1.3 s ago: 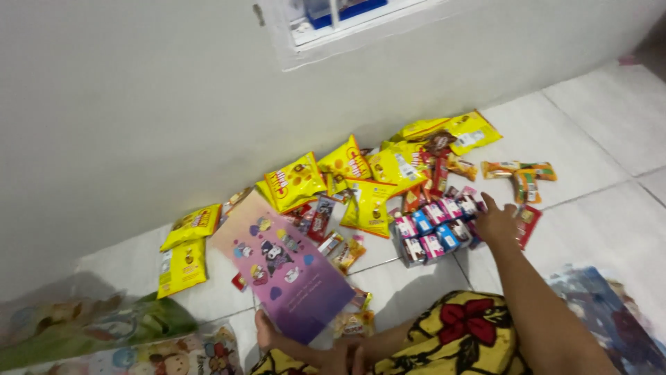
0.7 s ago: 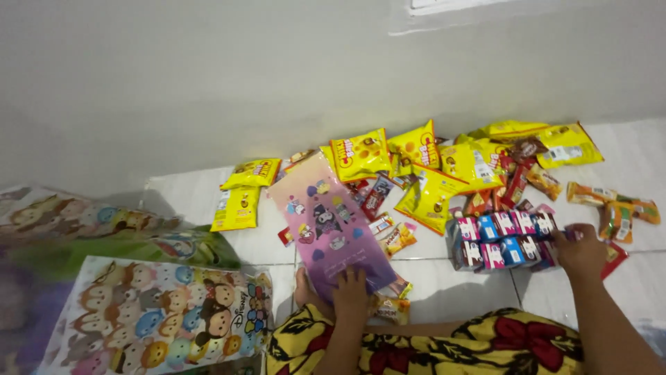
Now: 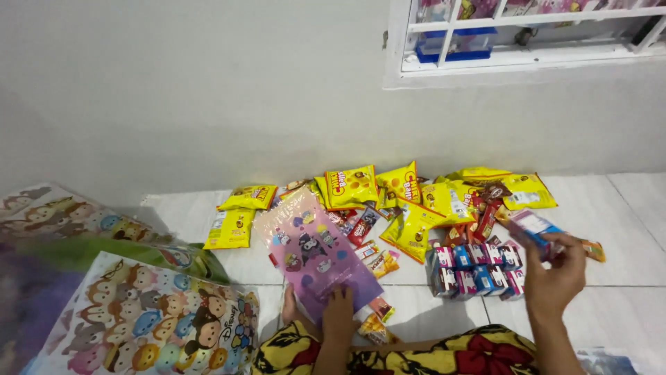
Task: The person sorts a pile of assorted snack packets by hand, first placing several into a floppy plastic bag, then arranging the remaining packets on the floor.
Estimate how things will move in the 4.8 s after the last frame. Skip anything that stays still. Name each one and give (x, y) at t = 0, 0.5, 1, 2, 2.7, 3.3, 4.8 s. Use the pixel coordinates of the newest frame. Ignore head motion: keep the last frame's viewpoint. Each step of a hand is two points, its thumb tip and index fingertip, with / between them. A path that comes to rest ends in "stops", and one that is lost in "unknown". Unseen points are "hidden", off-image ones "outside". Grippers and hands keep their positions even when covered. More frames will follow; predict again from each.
pink and purple cartoon plastic bag: (315, 253) (318, 257) (317, 252) (335, 277) (335, 282) (331, 278) (334, 272)
small blue and pink milk carton: (536, 232) (484, 241) (464, 253) (453, 264) (420, 281) (378, 322) (374, 300)
left hand: (358, 321)/(348, 289) (349, 314)/(351, 294) (349, 310)/(350, 299) (365, 313)/(369, 318) (370, 346)/(375, 312) (368, 343)/(369, 303) (366, 311)/(366, 302)
right hand: (531, 242)/(546, 235) (486, 255)/(493, 245) (465, 264)/(468, 253) (455, 273)/(456, 261) (432, 290)/(424, 285) (404, 324)/(378, 309) (389, 315)/(379, 298)

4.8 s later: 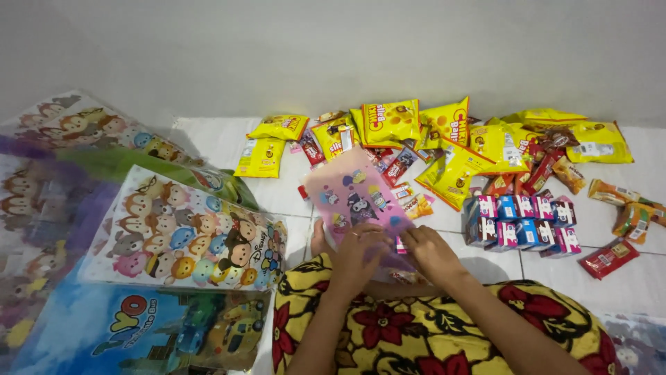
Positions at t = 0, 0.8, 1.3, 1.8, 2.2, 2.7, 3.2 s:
pink and purple cartoon plastic bag: (359, 208) (352, 201) (349, 201) (348, 206) (349, 209) (345, 210) (340, 205)
small blue and pink milk carton: (398, 240) (381, 237) (381, 240) (381, 239) (381, 239) (378, 242) (375, 231)
small yellow-orange snack packet: (404, 276) (404, 276) (404, 276) (404, 276) (394, 273) (427, 236) (362, 259)
left hand: (389, 249)/(390, 240) (336, 243)/(335, 242) (347, 251)/(343, 247) (349, 257)/(348, 252) (343, 255)/(340, 249) (344, 258)/(341, 253) (339, 252)/(336, 258)
right hand: (410, 257)/(402, 239) (393, 247)/(381, 231) (390, 255)/(378, 237) (398, 248)/(389, 240) (395, 282)/(411, 254) (412, 242)/(429, 233) (376, 264)/(370, 240)

